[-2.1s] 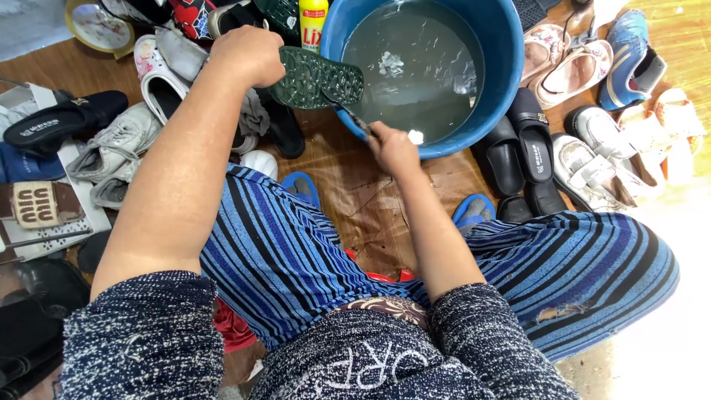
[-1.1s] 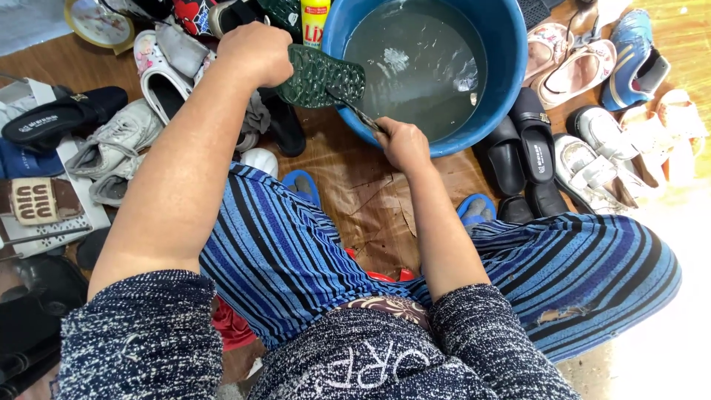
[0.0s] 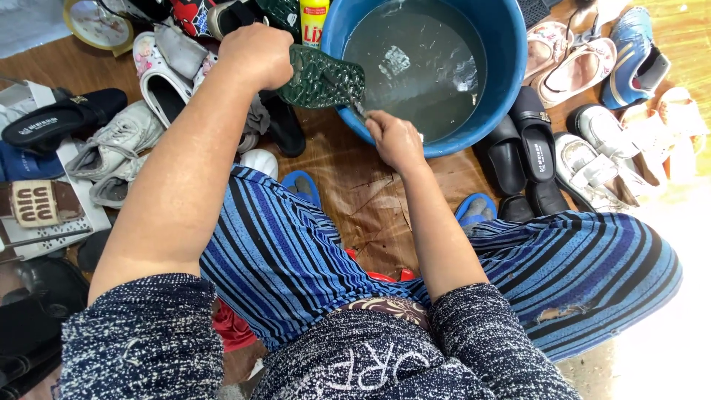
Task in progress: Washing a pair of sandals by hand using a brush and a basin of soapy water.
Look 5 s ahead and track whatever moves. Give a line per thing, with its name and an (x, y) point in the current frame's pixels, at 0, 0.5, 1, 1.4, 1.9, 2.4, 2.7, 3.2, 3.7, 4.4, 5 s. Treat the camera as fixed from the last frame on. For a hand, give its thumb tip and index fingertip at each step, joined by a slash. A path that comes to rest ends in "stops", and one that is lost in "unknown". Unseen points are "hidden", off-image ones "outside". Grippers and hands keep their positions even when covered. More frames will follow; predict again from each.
black scrubbing toothbrush: (353, 102) (356, 98) (366, 118) (404, 99) (354, 115) (347, 110) (359, 111) (353, 113) (360, 111) (362, 109) (368, 105)
left hand: (271, 68)/(278, 60) (274, 70)/(281, 62) (266, 71)/(273, 63) (267, 74)/(275, 64) (263, 68)/(262, 72) (254, 75)/(258, 70) (250, 77)/(259, 69) (248, 78)/(258, 68) (247, 78)/(257, 70) (255, 77)/(259, 69) (258, 77)/(260, 69)
right hand: (370, 123)/(371, 117) (370, 120)/(372, 115) (379, 128)/(382, 124) (424, 117)/(416, 113) (377, 133)/(365, 121) (366, 126)/(362, 114) (379, 125)/(373, 116) (371, 123)/(366, 114) (377, 126)/(374, 117) (377, 124)/(374, 113) (384, 118)/(381, 110)

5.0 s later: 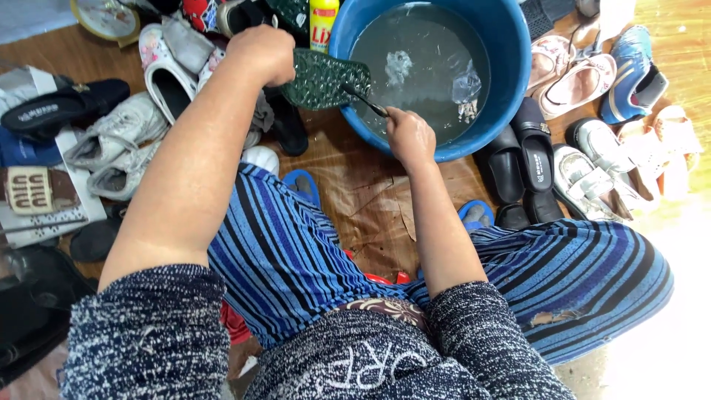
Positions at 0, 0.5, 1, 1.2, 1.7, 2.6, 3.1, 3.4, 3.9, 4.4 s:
black scrubbing toothbrush: (375, 108) (363, 107) (349, 105) (358, 117) (356, 125) (379, 118) (430, 123) (373, 116) (367, 114) (363, 105)
left hand: (269, 73)/(272, 66) (273, 73)/(277, 63) (270, 72)/(277, 66) (267, 75)/(281, 68) (269, 73)/(280, 66) (269, 70)/(282, 61) (276, 74)/(284, 63) (267, 73)/(262, 72) (277, 74)/(266, 79) (269, 78)/(270, 74)
right hand: (391, 121)/(388, 113) (380, 125)/(379, 114) (350, 127)/(344, 131) (355, 129)/(352, 133) (354, 135)/(350, 139) (388, 131)/(391, 134) (444, 131)/(443, 137) (389, 133)/(383, 122) (387, 129)/(380, 118) (370, 112)/(364, 96)

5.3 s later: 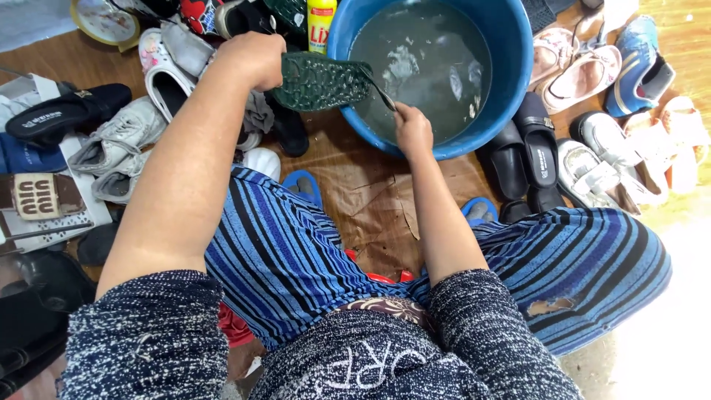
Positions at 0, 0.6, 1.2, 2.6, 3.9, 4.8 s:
black scrubbing toothbrush: (384, 96) (363, 110) (368, 111) (367, 113) (369, 111) (383, 114)
right hand: (398, 116)/(395, 106) (384, 126)/(379, 115) (387, 122)/(383, 116) (389, 125)/(383, 120) (391, 123)/(385, 120) (403, 128)/(398, 122)

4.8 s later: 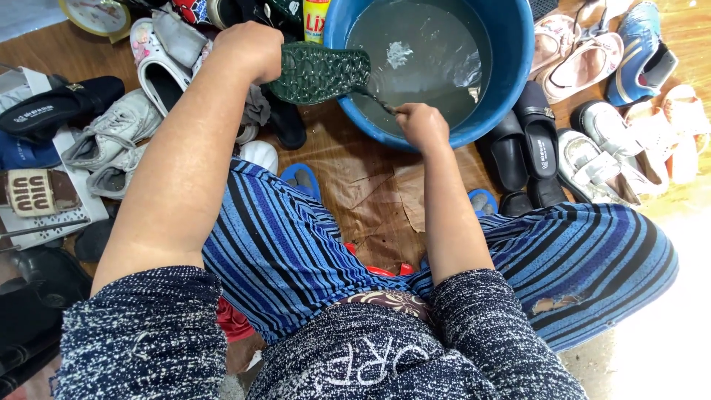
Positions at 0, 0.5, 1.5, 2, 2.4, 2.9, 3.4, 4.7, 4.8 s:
dark green sandal: (312, 73) (315, 75) (307, 74) (300, 66) (298, 63) (306, 64) stops
black scrubbing toothbrush: (384, 106) (382, 97) (394, 103) (387, 93) (359, 95) (357, 85) (352, 94) (344, 94) (352, 102)
left hand: (247, 73)/(263, 64) (251, 74)/(269, 66) (261, 78)/(259, 75) (245, 53)/(236, 51) (242, 48)/(240, 41) (250, 50)/(256, 41) (253, 52)/(258, 40) (250, 55)/(259, 44) (247, 60)/(256, 49)
right hand: (405, 120)/(400, 114) (400, 112)/(396, 108) (411, 118)/(404, 112) (400, 120)/(397, 102) (366, 117)/(366, 98) (362, 121)/(360, 90) (364, 123)/(356, 97) (368, 122)/(354, 98) (375, 126)/(360, 102)

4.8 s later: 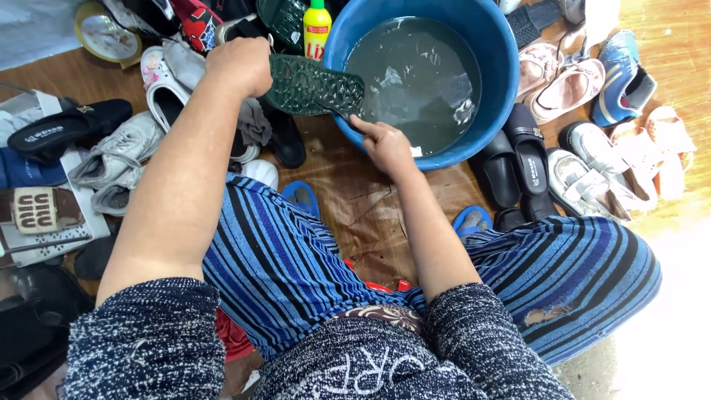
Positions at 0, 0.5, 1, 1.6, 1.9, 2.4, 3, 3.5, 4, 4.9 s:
black scrubbing toothbrush: (348, 119) (383, 114) (373, 111) (322, 145) (343, 137) (354, 131) (338, 126) (411, 134) (353, 116) (345, 108)
left hand: (248, 80)/(256, 70) (249, 76)/(255, 68) (267, 87)/(260, 73) (276, 89)/(265, 88) (272, 90)/(263, 86) (267, 88)/(253, 90) (265, 87)/(250, 90) (256, 93)/(250, 88) (245, 89)/(253, 80) (262, 101)/(262, 86)
right hand: (369, 141)/(355, 118) (394, 132)/(379, 112) (375, 132)/(371, 106) (321, 151)/(325, 142) (342, 156)/(345, 155) (354, 154)/(357, 153) (345, 153)/(350, 144) (430, 143)/(430, 145) (360, 130)/(361, 117) (360, 131)/(360, 120)

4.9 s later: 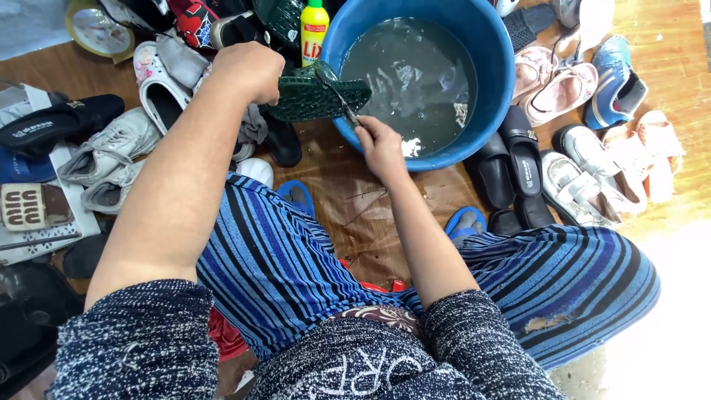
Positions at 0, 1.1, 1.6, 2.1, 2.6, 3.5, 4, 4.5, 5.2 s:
dark green sandal: (313, 94) (305, 88) (304, 86) (304, 89) (305, 90) (305, 85) (303, 84) stops
black scrubbing toothbrush: (347, 108) (357, 118) (351, 122) (359, 127) (361, 122) (420, 118) (338, 118) (362, 117) (378, 113)
left hand: (262, 100)/(263, 84) (267, 84)/(249, 89) (263, 86)/(244, 91) (263, 88)/(246, 91) (265, 87)/(250, 90) (262, 86)/(250, 87) (259, 77)/(252, 67) (258, 83)/(249, 78) (256, 81)/(244, 78)
right hand: (360, 132)/(361, 120) (364, 133)/(363, 121) (363, 144)/(361, 130) (378, 144)/(374, 135) (381, 136)/(378, 127) (437, 127)/(434, 125) (359, 126)/(360, 119) (379, 126)/(378, 124) (391, 123)/(392, 123)

